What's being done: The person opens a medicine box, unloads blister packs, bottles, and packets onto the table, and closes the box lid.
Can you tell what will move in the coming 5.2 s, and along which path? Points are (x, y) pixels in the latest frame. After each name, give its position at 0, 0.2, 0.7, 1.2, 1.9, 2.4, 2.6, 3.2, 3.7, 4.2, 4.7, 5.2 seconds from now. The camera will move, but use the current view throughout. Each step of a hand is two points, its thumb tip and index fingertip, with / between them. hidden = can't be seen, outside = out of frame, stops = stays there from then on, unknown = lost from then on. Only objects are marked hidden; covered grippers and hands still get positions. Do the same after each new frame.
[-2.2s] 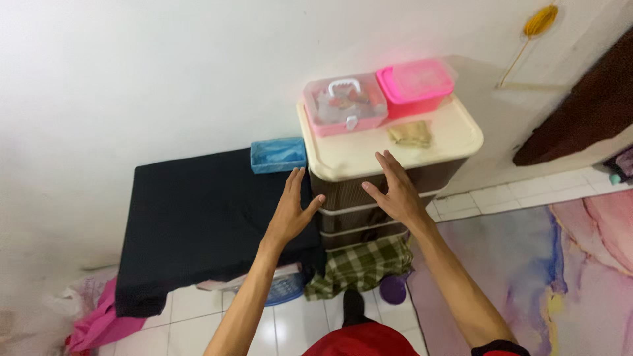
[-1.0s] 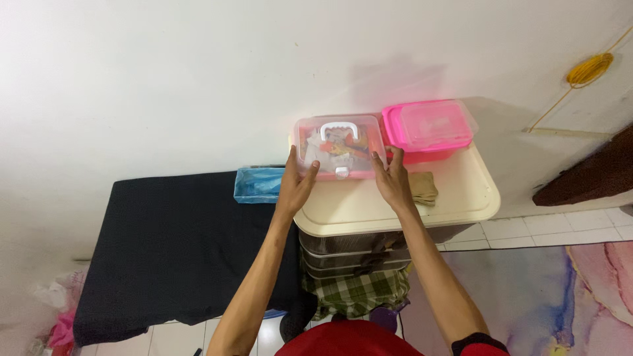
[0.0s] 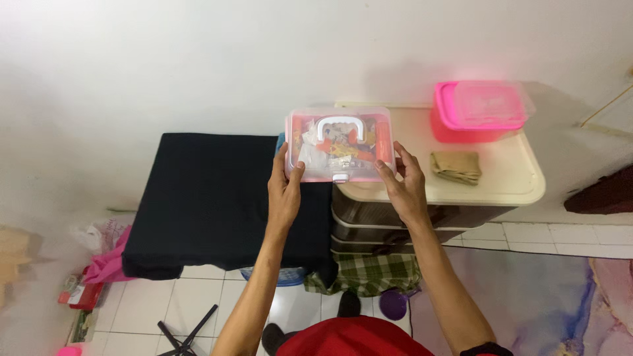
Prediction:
pink medicine box with clear lid: (339, 145) (302, 164) (246, 211) (250, 198) (236, 169) (237, 163) (238, 163) (238, 165) (238, 165) (238, 165) (238, 160) (237, 158)
orange tube with white cap: (383, 143) (349, 161) (293, 209) (288, 198) (268, 168) (269, 165) (270, 166) (269, 167) (269, 167) (269, 167) (268, 161) (266, 160)
left hand: (300, 164)/(287, 145) (263, 183)/(253, 162) (208, 227)/(205, 206) (216, 212)/(212, 194) (201, 182)/(198, 169) (203, 172)/(202, 160) (205, 172)/(204, 160) (204, 173)/(202, 161) (206, 172)/(203, 164) (207, 169)/(204, 161) stops
right hand: (379, 164)/(394, 145) (342, 181)/(359, 161) (277, 231)/(296, 209) (275, 215)/(291, 198) (257, 182)/(274, 169) (254, 176)/(273, 164) (256, 176)/(275, 165) (281, 157)/(286, 151) (284, 155)/(286, 152) (283, 154)/(289, 143) (267, 164)/(271, 162) (264, 166)/(270, 159)

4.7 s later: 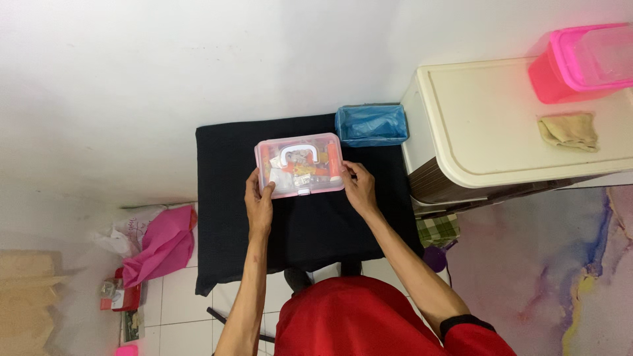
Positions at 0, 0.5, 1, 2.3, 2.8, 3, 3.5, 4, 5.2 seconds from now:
left hand: (272, 183)/(260, 170) (274, 184)/(257, 170) (279, 196)/(255, 173) (279, 195)/(260, 170) (277, 194)/(257, 169) (278, 194)/(255, 169) (279, 195)/(255, 171) (280, 192)/(254, 168) (300, 197)/(295, 188)
right hand: (341, 169)/(341, 163) (339, 171)/(341, 161) (324, 194)/(331, 184) (303, 196)/(303, 199) (300, 202)/(302, 199) (300, 201)/(302, 201) (333, 186)/(339, 168) stops

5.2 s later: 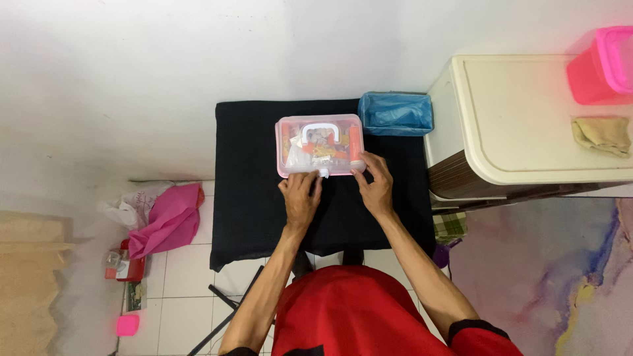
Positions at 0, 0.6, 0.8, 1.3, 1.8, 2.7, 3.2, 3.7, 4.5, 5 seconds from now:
left hand: (321, 180)/(317, 171) (303, 174)/(279, 154) (302, 174)/(280, 153) (301, 173)/(280, 152) (303, 173)/(280, 151) (295, 176)/(273, 166) (290, 169)/(276, 152) (276, 124)/(270, 105) (292, 120)/(284, 105) (313, 161)/(306, 143)
right hand: (353, 170)/(359, 153) (336, 180)/(342, 169) (315, 181)/(331, 177) (320, 176)/(330, 172) (324, 176)/(326, 167) (338, 183)/(343, 177) (353, 169)/(366, 151) (364, 121)/(374, 100) (362, 121)/(367, 107) (349, 167)/(360, 151)

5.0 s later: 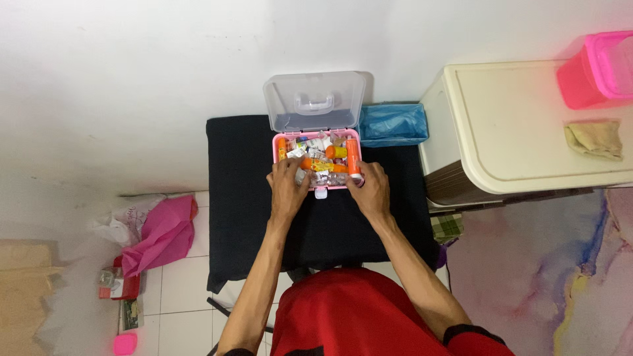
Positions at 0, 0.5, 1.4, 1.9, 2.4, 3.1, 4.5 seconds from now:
orange tube with white cap: (353, 158) (343, 172) (255, 171) (260, 168) stops
small yellow bottle with orange cap: (336, 152) (336, 152) (336, 152) (338, 153) (326, 153) (262, 164) (263, 165)
orange tube with yellow label: (323, 165) (323, 165) (323, 165) (323, 165) (323, 165) (322, 167) (239, 170)
left hand: (312, 175)/(303, 158) (333, 187)/(323, 160) (269, 168)/(259, 166) (291, 164)/(283, 150) (314, 163)/(305, 154) (268, 162)/(257, 161) (252, 167)/(246, 165)
right hand: (348, 179)/(358, 163) (351, 170)/(353, 155) (335, 173)/(334, 164) (344, 162)/(344, 148) (326, 163)/(330, 142) (331, 169)/(332, 156) (332, 160)/(330, 152)

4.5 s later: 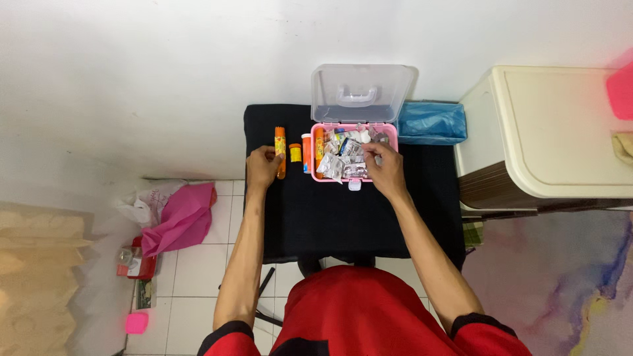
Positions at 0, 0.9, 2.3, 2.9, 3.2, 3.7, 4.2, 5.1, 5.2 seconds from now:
orange tube with white cap: (307, 153) (307, 153) (307, 153) (305, 155) (308, 156) (262, 152) stops
orange tube with yellow label: (319, 150) (317, 141) (272, 157) (273, 151) stops
left hand: (282, 154)/(276, 151) (324, 146)/(311, 144) (273, 148)/(271, 150) (304, 180)/(305, 137) (307, 182)/(308, 130) (271, 178)/(266, 132) (269, 178)/(271, 134) (338, 139)/(339, 135) (340, 142)/(341, 135)
right hand: (366, 154)/(364, 145) (345, 159)/(343, 152) (341, 162)/(339, 155) (368, 164)/(368, 156) (369, 169)/(368, 160) (328, 164)/(326, 157) (297, 162)/(299, 157) (365, 143)/(363, 134) (371, 147)/(368, 138)

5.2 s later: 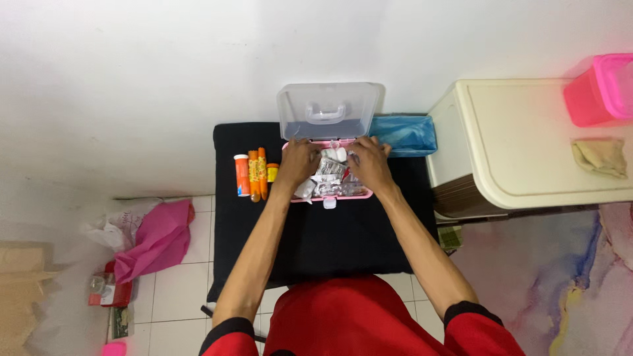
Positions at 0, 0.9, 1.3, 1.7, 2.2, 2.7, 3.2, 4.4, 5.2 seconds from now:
white pill bottle: hidden (329, 141) (269, 130) (235, 132) stops
crumpled white medicine packet: (306, 189) (306, 189) (306, 189) (306, 189) (306, 189) (296, 183) (300, 175) (325, 228) (328, 221)
bunch of silver blister packs: (330, 175) (330, 175) (330, 175) (330, 175) (330, 175) (335, 173) (335, 178) (345, 218) (351, 228)
left hand: (319, 157)/(319, 150) (333, 160)/(325, 133) (275, 145)/(261, 121) (236, 145)/(228, 124) (231, 148)/(218, 127) (302, 189)/(292, 167) (305, 183)/(300, 160) (326, 226)/(326, 217) (297, 192)/(289, 196)
right hand: (349, 160)/(346, 151) (333, 156)/(344, 124) (272, 145)/(279, 118) (242, 141)/(240, 121) (259, 147)/(258, 128) (353, 186)/(345, 163) (346, 188)/(342, 162) (347, 222)/(346, 197) (357, 198)/(360, 194)

